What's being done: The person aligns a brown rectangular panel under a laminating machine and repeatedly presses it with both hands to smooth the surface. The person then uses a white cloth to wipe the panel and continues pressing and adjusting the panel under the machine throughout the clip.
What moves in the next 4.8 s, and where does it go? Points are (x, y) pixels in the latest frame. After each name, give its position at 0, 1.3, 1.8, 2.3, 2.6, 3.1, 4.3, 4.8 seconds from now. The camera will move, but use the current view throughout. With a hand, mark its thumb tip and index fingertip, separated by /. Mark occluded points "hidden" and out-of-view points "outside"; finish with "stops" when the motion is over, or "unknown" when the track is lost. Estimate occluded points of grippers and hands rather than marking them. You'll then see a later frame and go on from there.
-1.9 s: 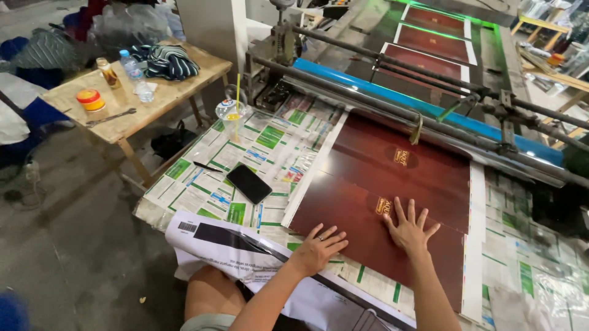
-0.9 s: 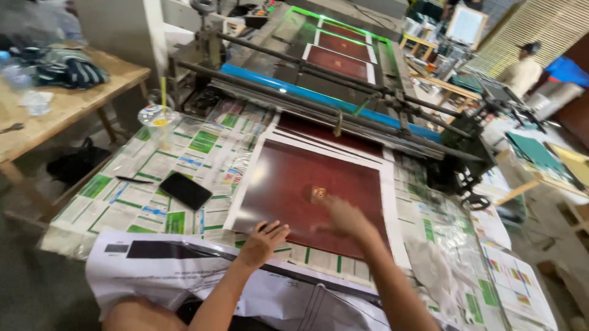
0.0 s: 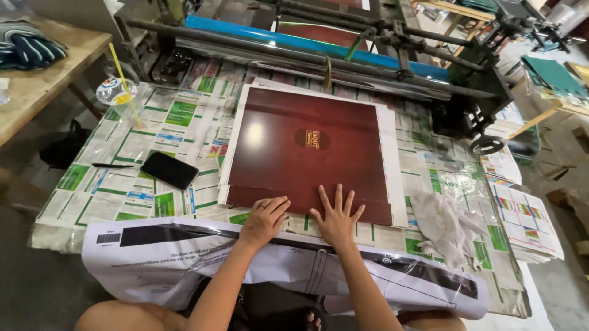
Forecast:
brown printed panel: (312, 140) outside hidden hidden hidden hidden hidden hidden
brown printed panel: (308, 204) (265, 5) (265, 5) (265, 5) (265, 5) hidden hidden hidden
brown printed panel: hidden (313, 154) (309, 156) (310, 158) (309, 150) (312, 137) (316, 20) hidden
brown printed panel: hidden hidden hidden hidden hidden (306, 202) (315, 98) (322, 88)
brown printed panel: hidden hidden hidden hidden hidden hidden (307, 167) (312, 156)
left hand: (285, 216)/(288, 203) (285, 212)/(288, 198) (285, 209)/(288, 196) (284, 209)/(290, 199) (278, 205)/(284, 193) (284, 215)/(288, 201) (287, 212)/(289, 194) (285, 210)/(286, 197)
right hand: (310, 211)/(321, 188) (294, 26)/outside (302, 30)/outside (336, 51)/outside (315, 203)/(311, 164) (317, 193)/(315, 178) (311, 162)/(322, 142) (306, 227)/(308, 193)

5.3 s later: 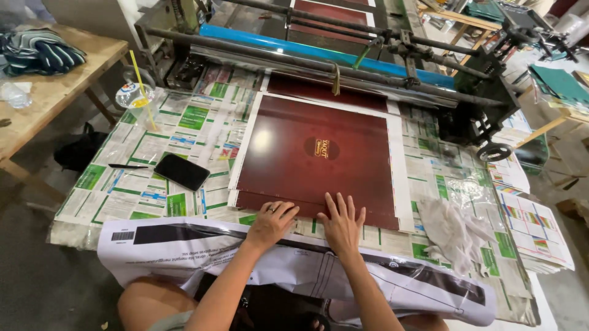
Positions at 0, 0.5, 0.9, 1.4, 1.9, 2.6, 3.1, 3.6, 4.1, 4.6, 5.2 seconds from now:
brown printed panel: (321, 149) (329, 132) (328, 12) (328, 12) hidden hidden hidden hidden hidden hidden hidden
brown printed panel: hidden (312, 195) (310, 130) (322, 127) (325, 109) (322, 41) (322, 41) hidden hidden hidden hidden
brown printed panel: hidden hidden hidden (312, 198) (316, 175) (317, 166) (321, 168) (324, 160) (325, 125) (326, 106) (340, 41)
brown printed panel: hidden hidden hidden hidden hidden hidden hidden hidden (314, 196) (315, 174) (329, 158)
left hand: (292, 222)/(296, 209) (293, 219)/(299, 207) (290, 218)/(292, 205) (286, 222)/(295, 207) (287, 221)/(292, 207) (298, 109)/(285, 60) (322, 207)/(317, 206) (295, 230)/(298, 210) (292, 219)/(298, 204) (291, 218)/(297, 203) (290, 228)/(300, 215)
right hand: (320, 213)/(327, 195) (319, 196)/(331, 174) (316, 193)/(326, 171) (317, 190)/(328, 168) (316, 171)/(327, 151) (318, 218)/(315, 197) (334, 202)/(332, 201) (316, 228)/(327, 205) (316, 188)/(328, 168) (317, 170)/(331, 150) (350, 201)/(339, 183)

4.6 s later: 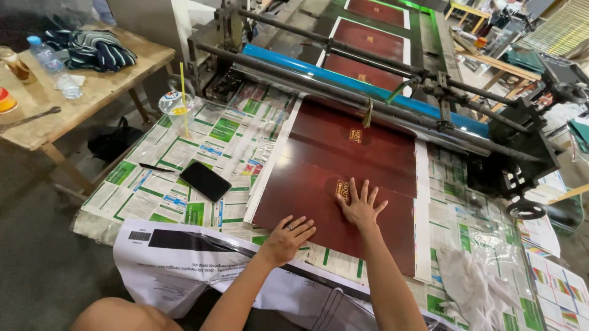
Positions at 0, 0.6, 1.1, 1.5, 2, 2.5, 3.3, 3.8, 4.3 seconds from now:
brown printed panel: (355, 136) (380, 80) (380, 80) hidden hidden hidden hidden hidden hidden
brown printed panel: (336, 202) (352, 188) (347, 180) (348, 183) (339, 190) (349, 180) (356, 130) (364, 89) (364, 89)
brown printed panel: hidden hidden hidden hidden hidden (332, 242) (344, 191) (341, 203) (344, 195)
left hand: (306, 243)/(314, 228) (304, 253)/(316, 241) (304, 134)/(298, 88) (344, 109)/(342, 45) (308, 228)/(309, 202) (309, 263)/(317, 245) (309, 248)/(308, 224) (307, 252)/(307, 237) (328, 144)/(312, 91)
right hand: (337, 197)/(353, 179) (368, 235)/(360, 215) (329, 247)/(345, 224) (331, 265)/(349, 242) (337, 274)/(354, 251) (340, 241)/(352, 220) (333, 212)/(346, 193) (334, 262)/(333, 236) (336, 257)/(333, 230)

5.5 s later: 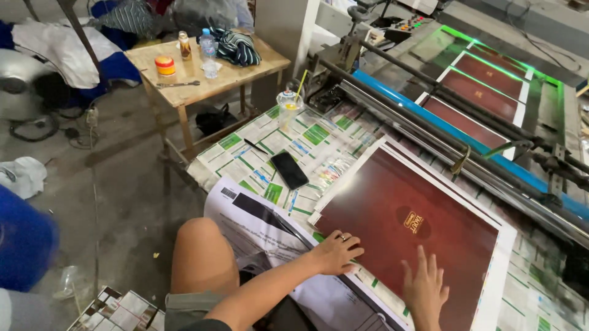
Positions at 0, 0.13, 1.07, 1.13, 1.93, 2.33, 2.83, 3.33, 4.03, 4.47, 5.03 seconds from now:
brown printed panel: (413, 222) (412, 220) (434, 238) (434, 238) (442, 224) (470, 179) (532, 96) (532, 96) (532, 96) hidden hidden
brown printed panel: hidden hidden hidden hidden (386, 271) (410, 235) (421, 223) (415, 222) (412, 232) (418, 213) (434, 187)
left hand: (353, 268)/(360, 253) (353, 266)/(361, 252) (278, 167)/(273, 149) (286, 182)/(282, 167) (345, 267)/(360, 259) (344, 262)/(357, 255) (352, 260)/(368, 243) (351, 249)/(359, 236) (356, 252)/(368, 232) (398, 237)/(406, 223) (358, 261)/(368, 247)
right hand: (400, 264)/(419, 246) (388, 278)/(405, 263) unknown

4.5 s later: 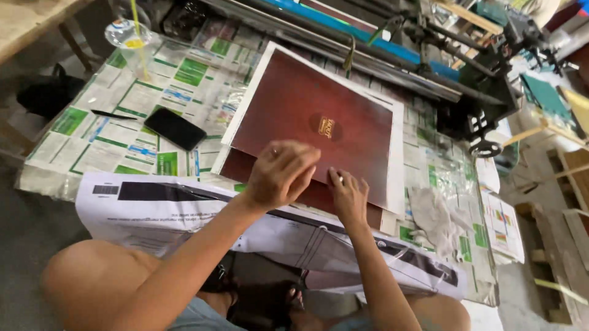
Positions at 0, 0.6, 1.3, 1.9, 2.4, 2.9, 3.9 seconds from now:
white cloth: (434, 219) (434, 219) (434, 219) (393, 167) (318, 128) (371, 193) (437, 227)
brown printed panel: (325, 127) (331, 91) outside outside outside hidden hidden
brown printed panel: hidden (322, 131) (343, 133) (333, 147) (299, 129) (331, 140) (348, 121)
left hand: (313, 167)/(315, 150) (289, 196)/(293, 178) (291, 197)/(292, 175) (286, 209)/(288, 183) (293, 209)/(290, 185) (292, 203)/(290, 179) (286, 196)/(290, 175)
right hand: (343, 186)/(335, 168) (323, 163)/(335, 140) (375, 170)/(396, 151) (368, 160)/(381, 146) (307, 139)/(311, 128) (366, 203)/(370, 183) (319, 182)/(324, 162)

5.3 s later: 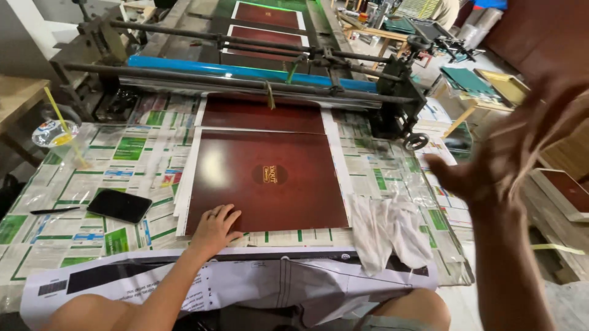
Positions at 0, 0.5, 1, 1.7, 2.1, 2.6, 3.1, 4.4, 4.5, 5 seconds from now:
white cloth: (388, 232) (388, 232) (388, 232) (388, 232) (388, 232) (388, 232) (388, 232) (275, 180) (244, 171) (239, 174)
brown printed panel: (269, 175) (272, 174) (268, 184) (262, 174) (264, 152) (274, 135) (268, 118) hidden hidden hidden
brown printed panel: hidden hidden hidden hidden (267, 209) (269, 197) (265, 177) (276, 157) (273, 157) (269, 158)
left hand: (241, 233)/(238, 211) (242, 223)/(241, 207) (239, 228)/(237, 219) (234, 217)/(231, 207) (259, 230)/(256, 208) (264, 230)/(261, 209) (256, 231)/(254, 211) (259, 224)/(257, 210) (257, 223)/(256, 207) (254, 222)/(254, 204)

